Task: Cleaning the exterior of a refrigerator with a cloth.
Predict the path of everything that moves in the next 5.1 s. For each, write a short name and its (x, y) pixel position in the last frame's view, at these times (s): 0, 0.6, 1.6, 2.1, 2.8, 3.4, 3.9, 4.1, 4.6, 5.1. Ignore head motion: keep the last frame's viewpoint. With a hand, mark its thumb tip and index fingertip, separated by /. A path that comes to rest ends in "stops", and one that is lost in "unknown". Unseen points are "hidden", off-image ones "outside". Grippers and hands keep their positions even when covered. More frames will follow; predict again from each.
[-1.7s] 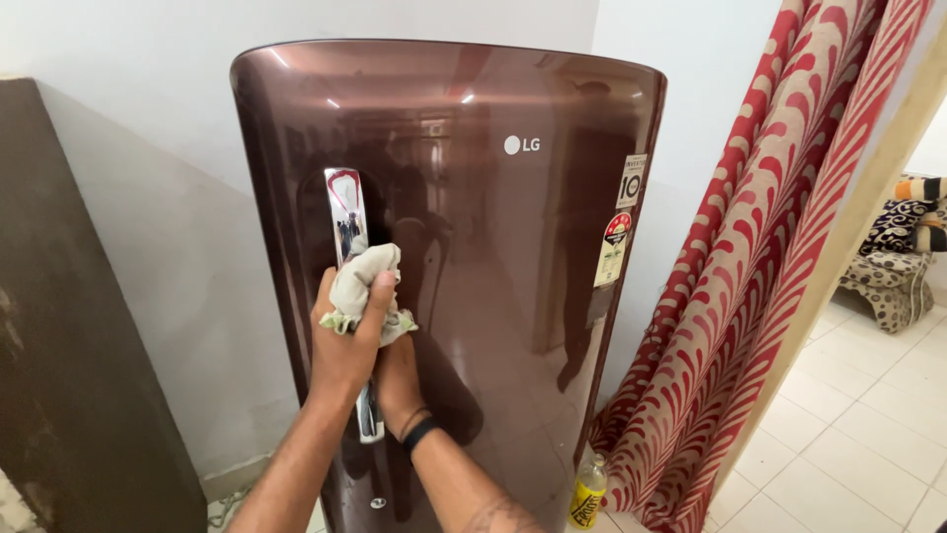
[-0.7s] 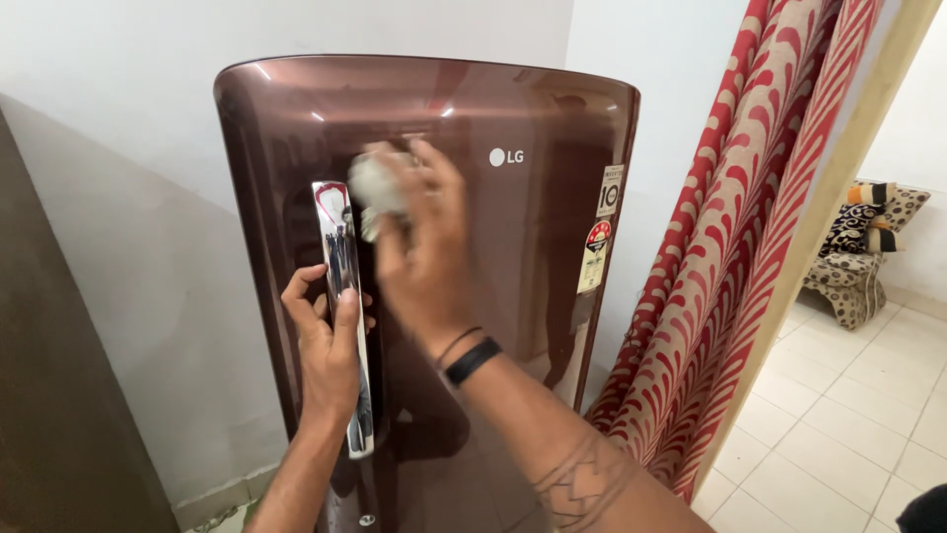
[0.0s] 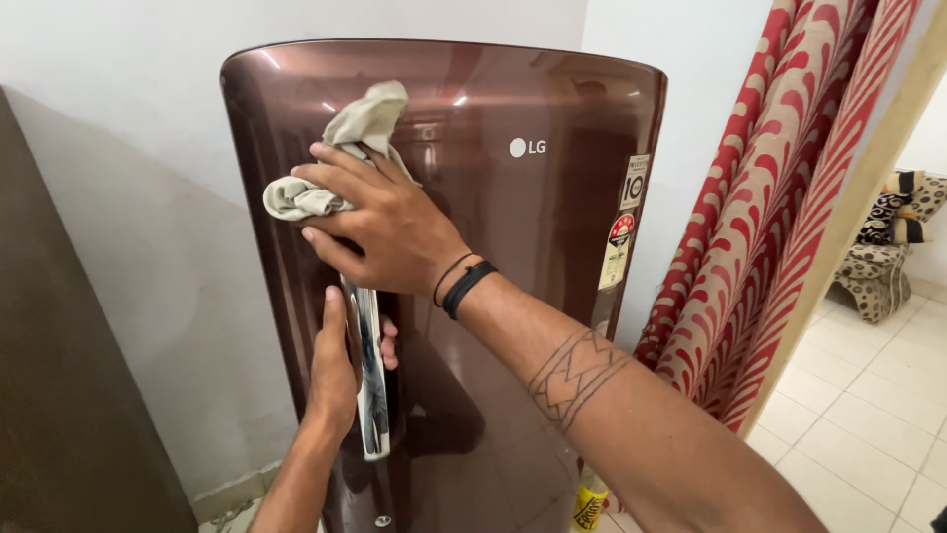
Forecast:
pale grey-green cleaning cloth: (343, 152) (326, 200) (307, 225) (373, 202) (497, 163) (583, 217) (553, 253) (582, 246) (618, 312) (620, 167)
left hand: (327, 290)/(383, 316) (324, 298)/(368, 322) (331, 303)/(364, 318) (328, 307)/(374, 327) (328, 306)/(377, 338) (324, 307)/(371, 337) (323, 309)/(366, 333) (326, 311)/(372, 340) stops
right hand: (310, 241)/(304, 218) (296, 287)/(306, 280) (282, 298)/(314, 315) (361, 296)/(351, 270) (473, 203)/(468, 145) (567, 262)/(571, 193) (557, 282)/(546, 230) (578, 274)/(577, 221) (623, 302)/(632, 266) (608, 210)/(620, 149)

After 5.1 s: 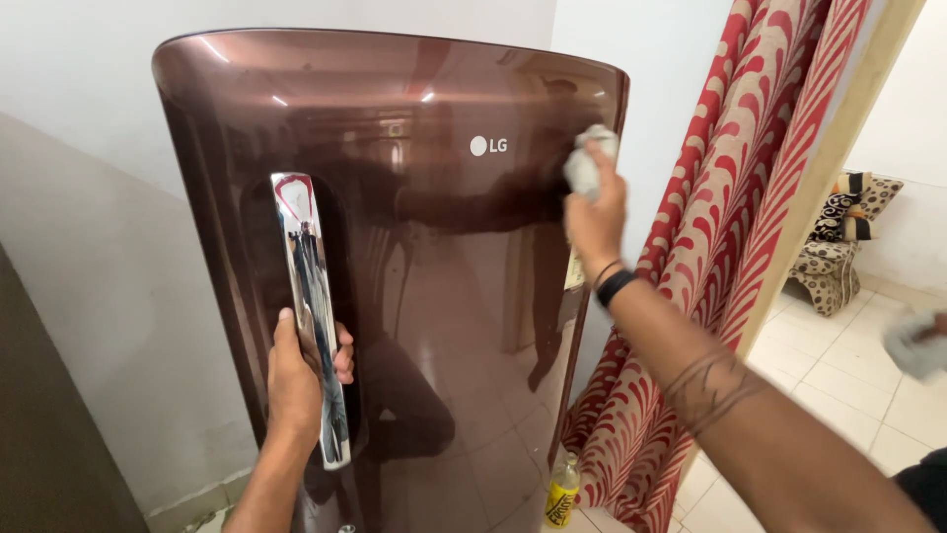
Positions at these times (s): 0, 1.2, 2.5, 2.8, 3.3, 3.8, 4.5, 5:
pale grey-green cleaning cloth: (589, 161) (298, 333) (275, 270) (283, 272) (289, 266) (335, 213) (261, 233) (305, 220)
left hand: (284, 311)/(343, 338) (298, 329)/(314, 300) (303, 286)/(287, 273) (270, 244)/(252, 245) (318, 309)/(300, 250) (353, 254)/(356, 223) (292, 279)/(253, 228) (317, 258)/(314, 224)
right hand: (578, 204)/(588, 143) (342, 318)/(344, 285) (315, 310)/(284, 321) (336, 297)/(292, 347) (330, 315)/(289, 318) (342, 302)/(292, 338) (342, 302)/(292, 350) (345, 306)/(290, 341)

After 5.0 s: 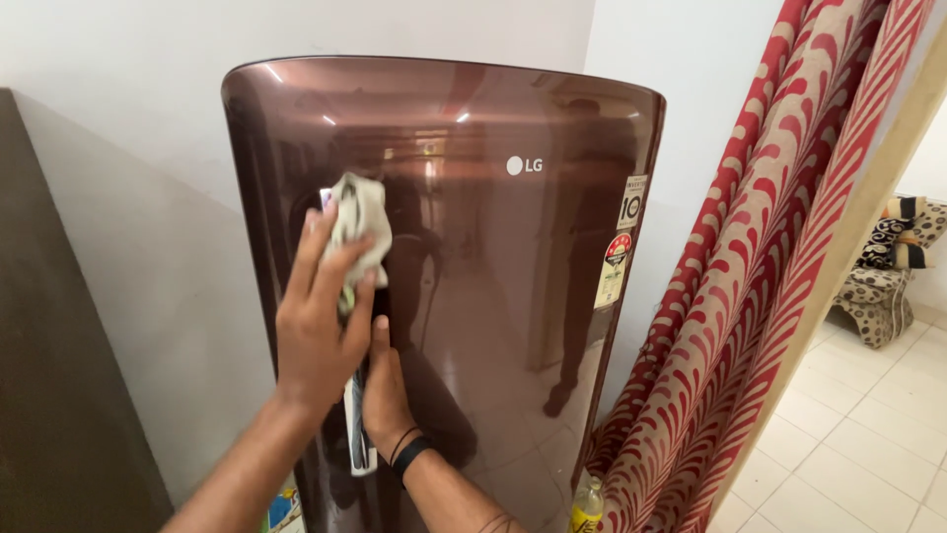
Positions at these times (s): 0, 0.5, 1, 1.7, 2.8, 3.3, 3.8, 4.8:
pale grey-green cleaning cloth: (357, 237) (309, 284) (330, 353) (353, 328) (363, 311) (395, 282) (382, 297) (460, 266)
left hand: (366, 274)/(364, 241) (335, 305)/(299, 269) (311, 390)/(297, 350) (380, 311)/(314, 260) (338, 271)/(365, 274) (328, 285)/(370, 287) (319, 296)/(374, 303) (317, 302)/(378, 342)
right hand: (385, 319)/(330, 351) (382, 343)/(326, 360) (343, 364)/(329, 338) (370, 380)/(369, 351) (342, 316)/(358, 260) (420, 268)/(445, 254) (360, 324)/(381, 309) (490, 272)/(462, 242)

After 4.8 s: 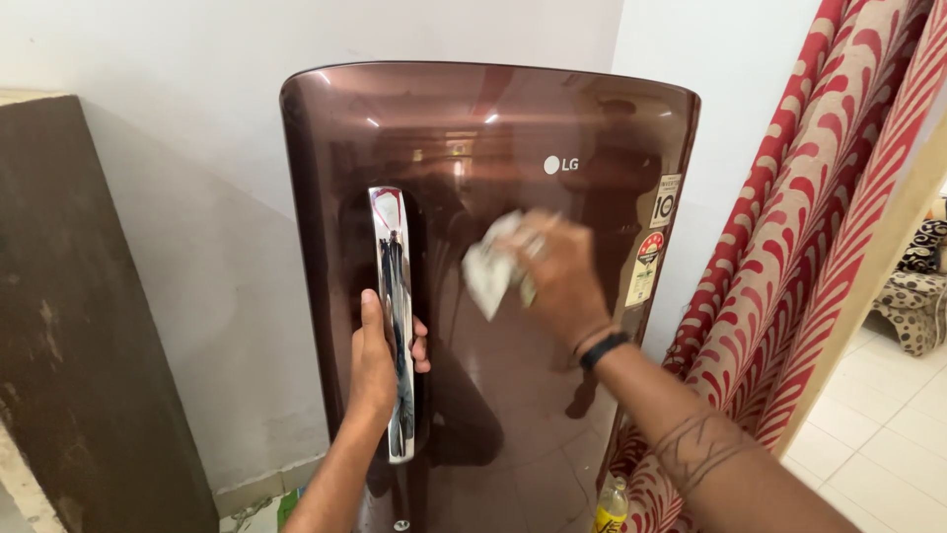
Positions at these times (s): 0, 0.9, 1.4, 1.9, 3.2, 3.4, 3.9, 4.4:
pale grey-green cleaning cloth: (500, 262) (534, 217) (543, 200) (616, 213) (450, 382) (453, 374) (445, 389) (490, 277)
right hand: (529, 268)/(503, 239) (511, 270)/(522, 221) (550, 241)/(536, 191) (602, 256)/(620, 210) (458, 414)/(442, 376) (474, 401)/(443, 364) (452, 416)/(439, 377) (484, 312)/(502, 279)

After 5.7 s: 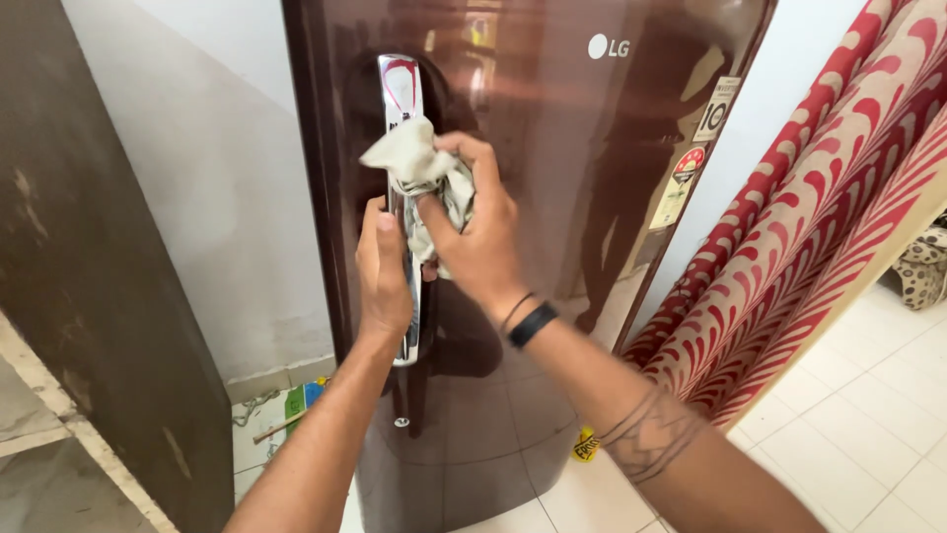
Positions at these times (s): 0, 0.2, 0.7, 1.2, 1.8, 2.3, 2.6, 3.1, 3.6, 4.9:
pale grey-green cleaning cloth: (425, 178) (455, 192) (442, 232) (396, 235) (395, 266) (396, 210) (390, 181) (389, 184) (472, 69) (393, 221)
left hand: (379, 213)/(417, 212) (423, 220)/(417, 211) (460, 243)/(395, 184) (425, 242)/(415, 203) (398, 248)/(389, 208) (399, 230)/(389, 138) (396, 207)/(375, 122) (405, 207)/(388, 185) (451, 96)/(461, 28) (414, 221)/(392, 233)
right hand: (417, 197)/(435, 133) (437, 212)/(460, 181) (452, 208)/(441, 203) (438, 209)/(431, 174) (386, 149)/(400, 184) (412, 163)/(401, 157) (412, 164)/(398, 152) (442, 174)/(394, 186) (431, 195)/(407, 174) (440, 217)/(398, 235)

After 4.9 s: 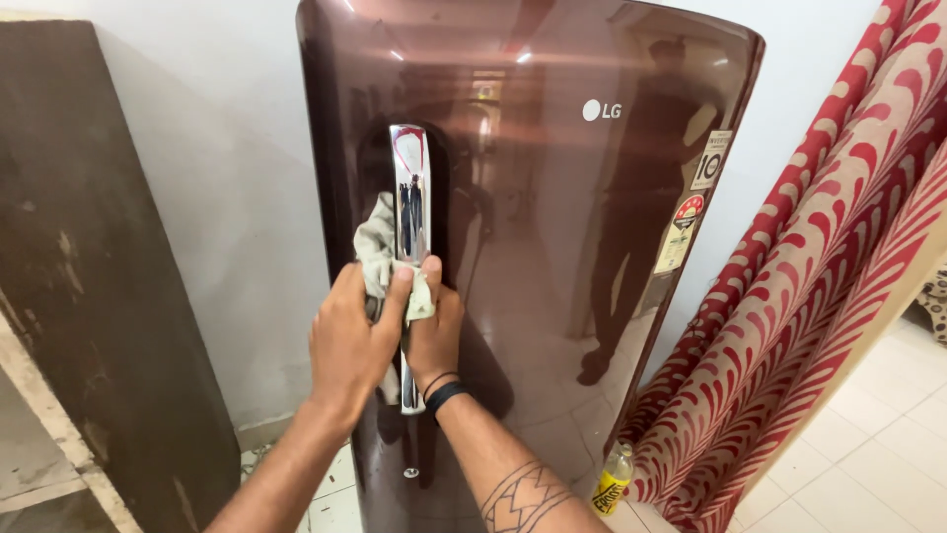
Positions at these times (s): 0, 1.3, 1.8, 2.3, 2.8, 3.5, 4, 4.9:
pale grey-green cleaning cloth: (386, 271) (437, 215) (425, 265) (421, 275) (409, 215) (493, 227) (537, 93) (466, 234)
left hand: (405, 271)/(386, 282) (376, 236)/(401, 234) (378, 280)/(420, 292) (380, 285)/(426, 305) (371, 287)/(422, 327) (367, 289)/(419, 332) (362, 292)/(416, 332) (396, 182)/(418, 220)
right hand: (431, 265)/(394, 281) (463, 218)/(474, 190) (452, 242)/(437, 257) (406, 282)/(434, 260) (399, 232)/(429, 187) (492, 266)/(496, 213) (531, 115)/(551, 56) (485, 259)/(447, 229)

